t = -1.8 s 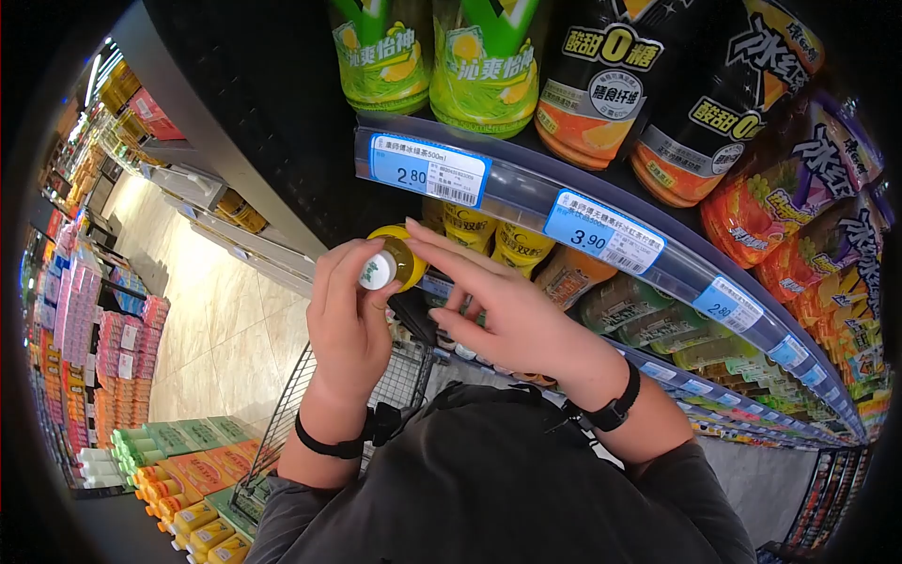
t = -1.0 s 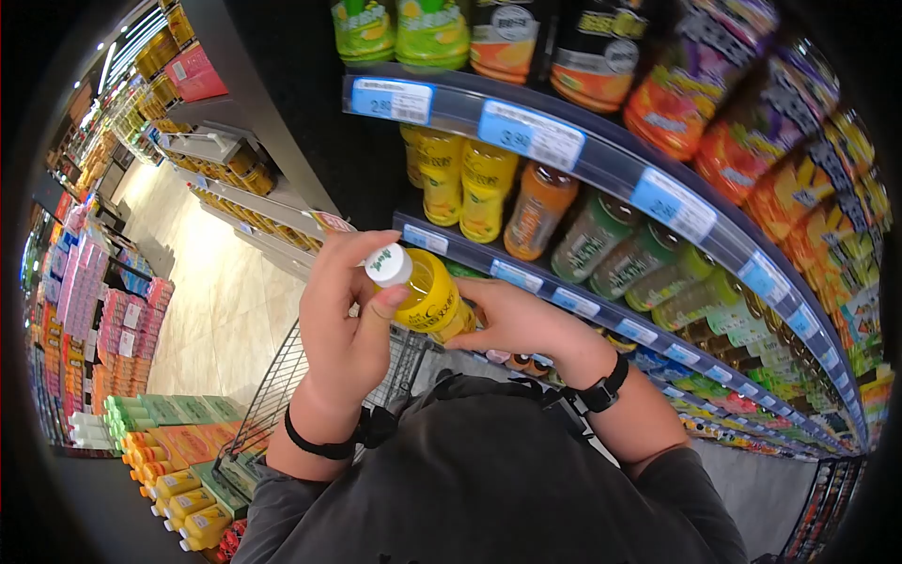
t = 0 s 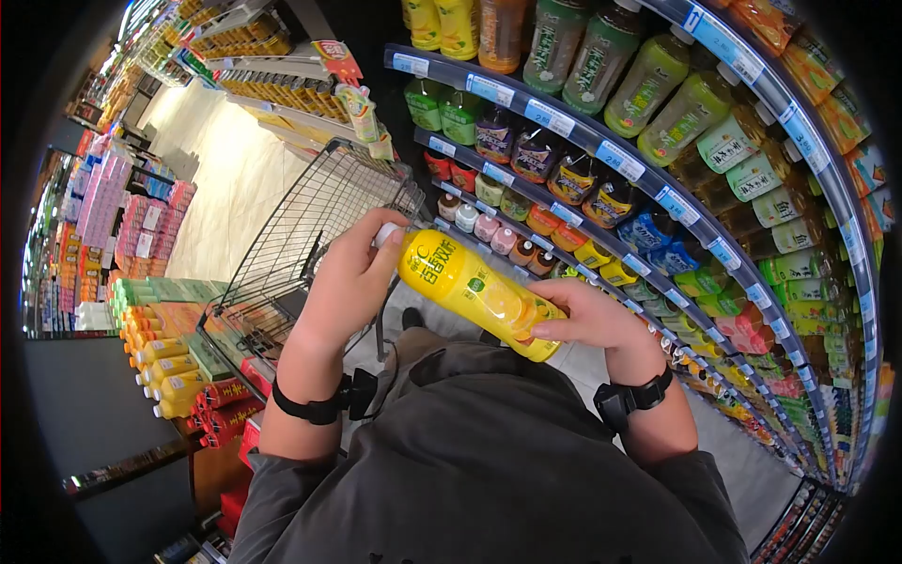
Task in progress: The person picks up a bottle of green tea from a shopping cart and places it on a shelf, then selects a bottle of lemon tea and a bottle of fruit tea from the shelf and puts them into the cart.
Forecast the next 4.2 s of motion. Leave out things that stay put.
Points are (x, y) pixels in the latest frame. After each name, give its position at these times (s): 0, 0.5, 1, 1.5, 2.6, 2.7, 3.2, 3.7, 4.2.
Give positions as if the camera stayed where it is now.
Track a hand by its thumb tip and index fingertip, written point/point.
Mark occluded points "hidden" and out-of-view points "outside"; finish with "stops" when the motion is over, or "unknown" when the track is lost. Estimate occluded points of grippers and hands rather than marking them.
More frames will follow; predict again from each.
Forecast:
yellow lemon drink bottle: (472, 290) (312, 358) (200, 418) (190, 433) (214, 312) (223, 303) (288, 294) (327, 294) (332, 299)
left hand: (396, 232)/(402, 230) (259, 304)/(276, 308) (181, 382)/(190, 376) (172, 403)/(182, 398) (202, 319)/(205, 321) (211, 313)/(214, 316) (284, 304)/(282, 300) (332, 310)/(331, 310) (340, 313)/(338, 315)
right hand: (528, 335)/(513, 317) (400, 378)/(389, 358) (269, 432)/(275, 415) (241, 437)/(249, 420) (252, 310)/(259, 302) (257, 298)/(266, 292) (311, 293)/(322, 295) (326, 312)/(336, 314) (334, 316)/(345, 317)

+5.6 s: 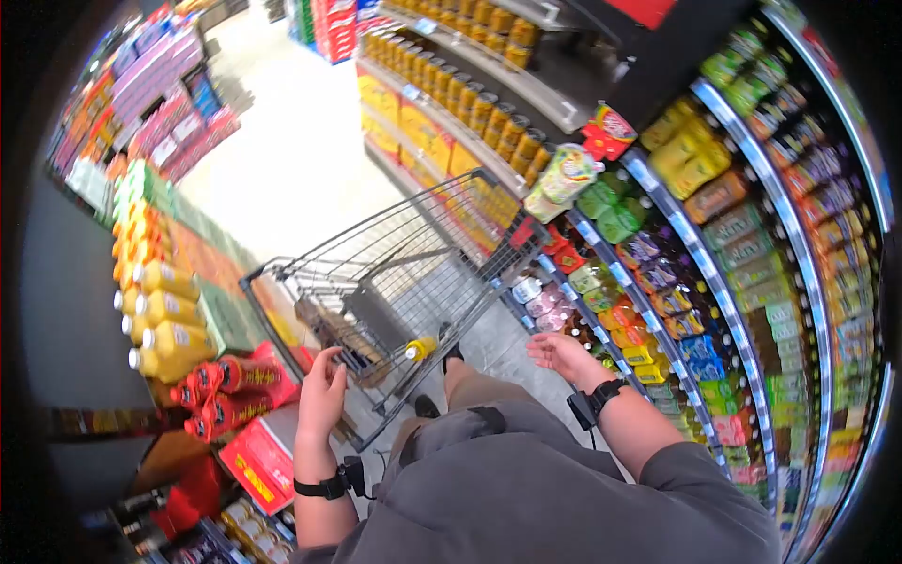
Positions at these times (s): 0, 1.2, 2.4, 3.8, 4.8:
yellow lemon drink bottle: (681, 148) (681, 148) (681, 148) (687, 147) (695, 269)
left hand: (343, 369)/(340, 353) (601, 264)/(601, 249) (686, 169)/(690, 149) (709, 149)/(708, 132) (742, 269)/(740, 251)
right hand: (543, 341)/(533, 337) (689, 358)/(683, 350) (735, 251)/(729, 232) (724, 177)/(721, 141) (708, 307)/(699, 268)

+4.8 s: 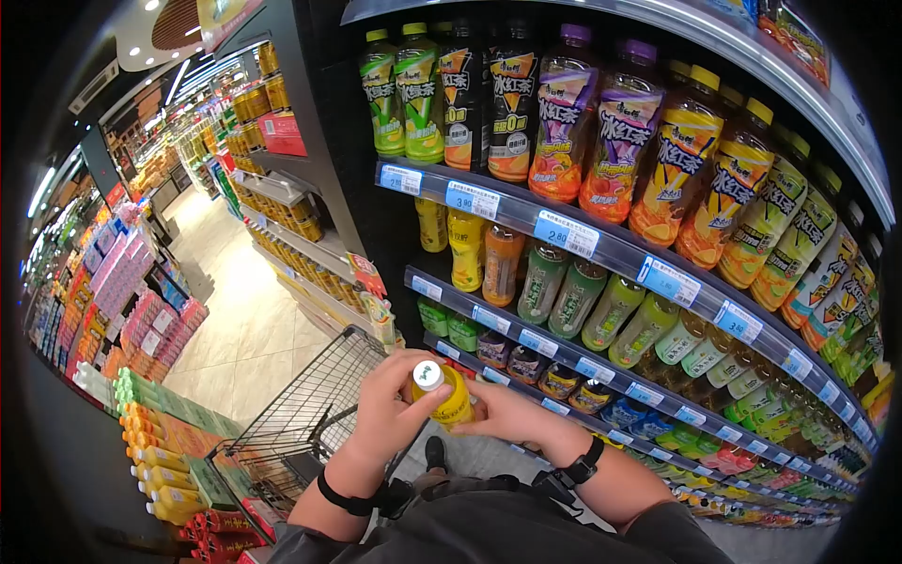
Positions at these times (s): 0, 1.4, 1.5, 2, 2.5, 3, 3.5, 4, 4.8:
yellow lemon drink bottle: (443, 392) (286, 485) (273, 486) (250, 497) (263, 481) (327, 471) (344, 468) stops
left hand: (446, 390)/(435, 367) (234, 471)/(239, 472) (226, 476)/(230, 476) (215, 499)/(218, 497) (228, 482)/(231, 479) (309, 467)/(309, 465) (335, 468)/(332, 467) stops
right hand: (453, 436)/(447, 389) (319, 490)/(318, 480) (303, 486)/(307, 476) (266, 477)/(272, 481) (280, 455)/(281, 469) (333, 468)/(338, 468) (341, 472)/(348, 471) (342, 472)/(347, 469) (341, 468)/(342, 466)

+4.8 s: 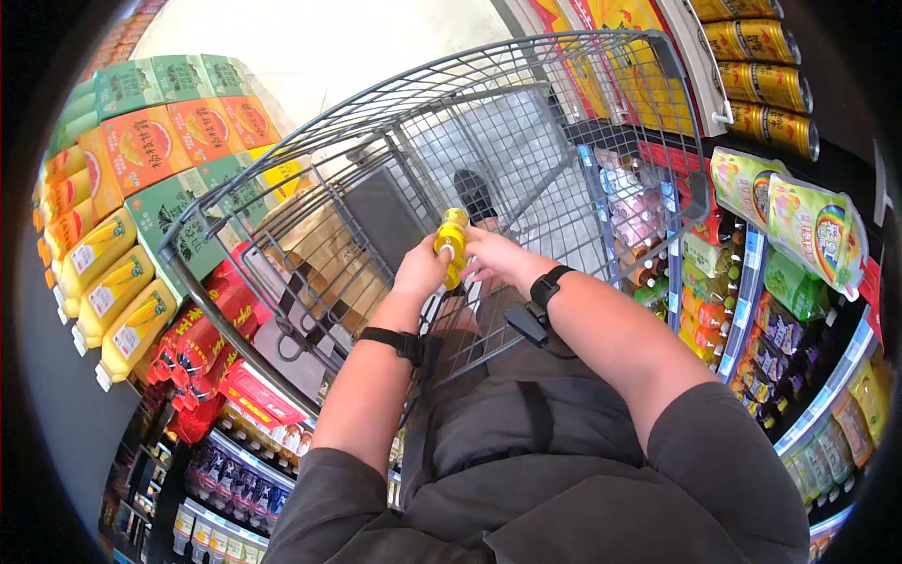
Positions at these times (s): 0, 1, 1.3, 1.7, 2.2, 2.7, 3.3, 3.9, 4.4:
yellow lemon drink bottle: (865, 395) (865, 395) (865, 395) (865, 395) (865, 395) (865, 395) (865, 395) (868, 391) (863, 421)
left hand: (446, 248)/(434, 234) (304, 494)/(304, 485) (387, 530)/(373, 516) (624, 547)/(588, 544) (743, 502)/(732, 498) (766, 490)/(768, 483) unknown
right hand: (462, 254)/(453, 232) (640, 425)/(628, 433) (670, 466)/(654, 473) (687, 483)/(671, 491) (721, 480)/(712, 483) (746, 492)/(742, 494) (800, 513)/(831, 496) unknown

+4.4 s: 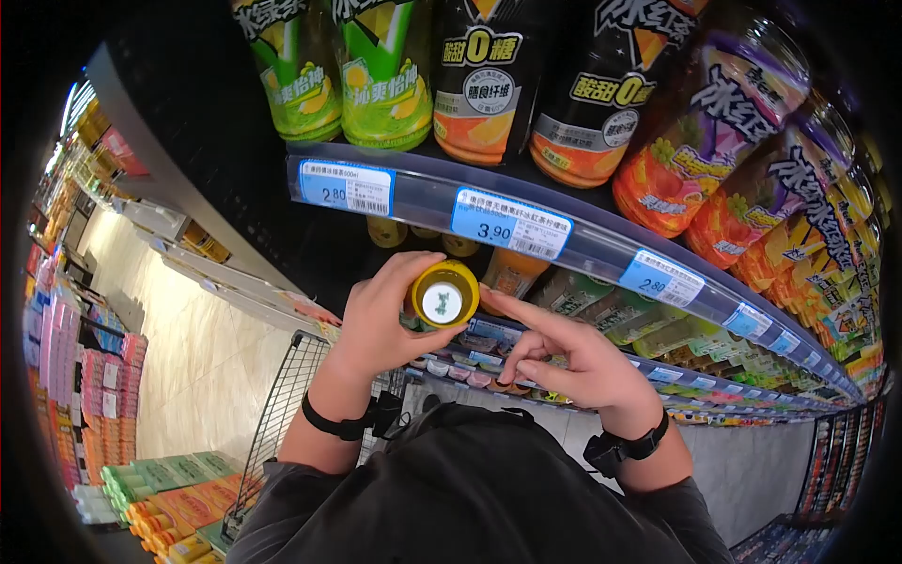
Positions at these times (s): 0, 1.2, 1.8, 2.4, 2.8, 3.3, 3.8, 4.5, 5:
yellow lemon drink bottle: (444, 295) (449, 533) outside outside (294, 557) (306, 496) (326, 478) (334, 477) (337, 481)
left hand: (456, 325)/(441, 258) (467, 562)/(415, 534) outside outside outside (287, 501)/(281, 496) (316, 479)/(313, 480) (326, 479)/(323, 480) (315, 483)/(314, 485)
right hand: (525, 372)/(498, 292) (510, 553)/(480, 534) outside outside (296, 527)/(304, 538) (323, 481)/(321, 480) (332, 479)/(333, 475) (337, 479)/(339, 474) (339, 472)/(340, 468)

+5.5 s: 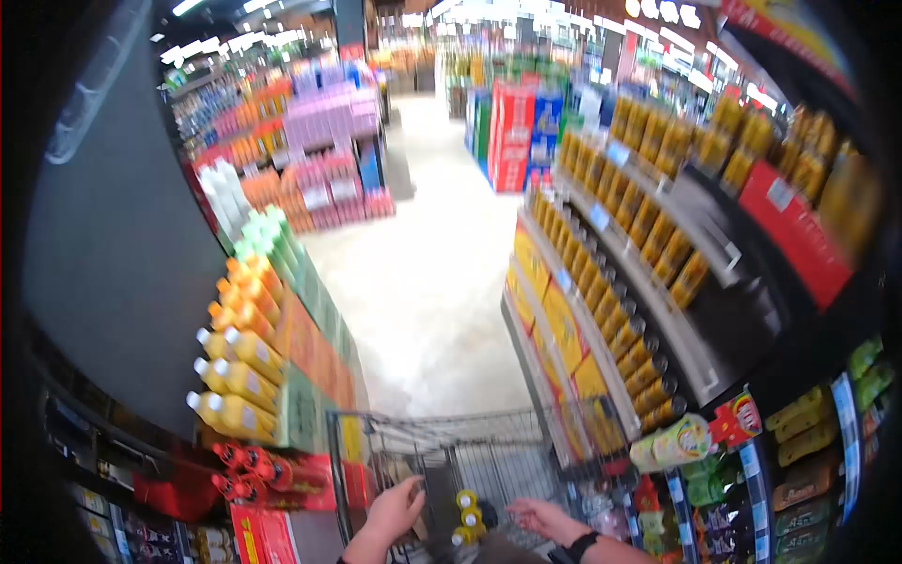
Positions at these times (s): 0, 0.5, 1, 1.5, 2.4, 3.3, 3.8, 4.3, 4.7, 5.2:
orange-labeled tea bottle: (803, 492) (803, 492) (803, 492) (803, 492) (803, 492) (803, 492) (800, 490) (798, 525) outside outside
left hand: (424, 496)/(420, 480) (326, 543)/(322, 525) outside/(420, 550) outside outside (823, 474)/(828, 460) (815, 493)/(823, 471) unknown
right hand: (522, 503)/(511, 502) (550, 540)/(536, 535) outside outside unknown

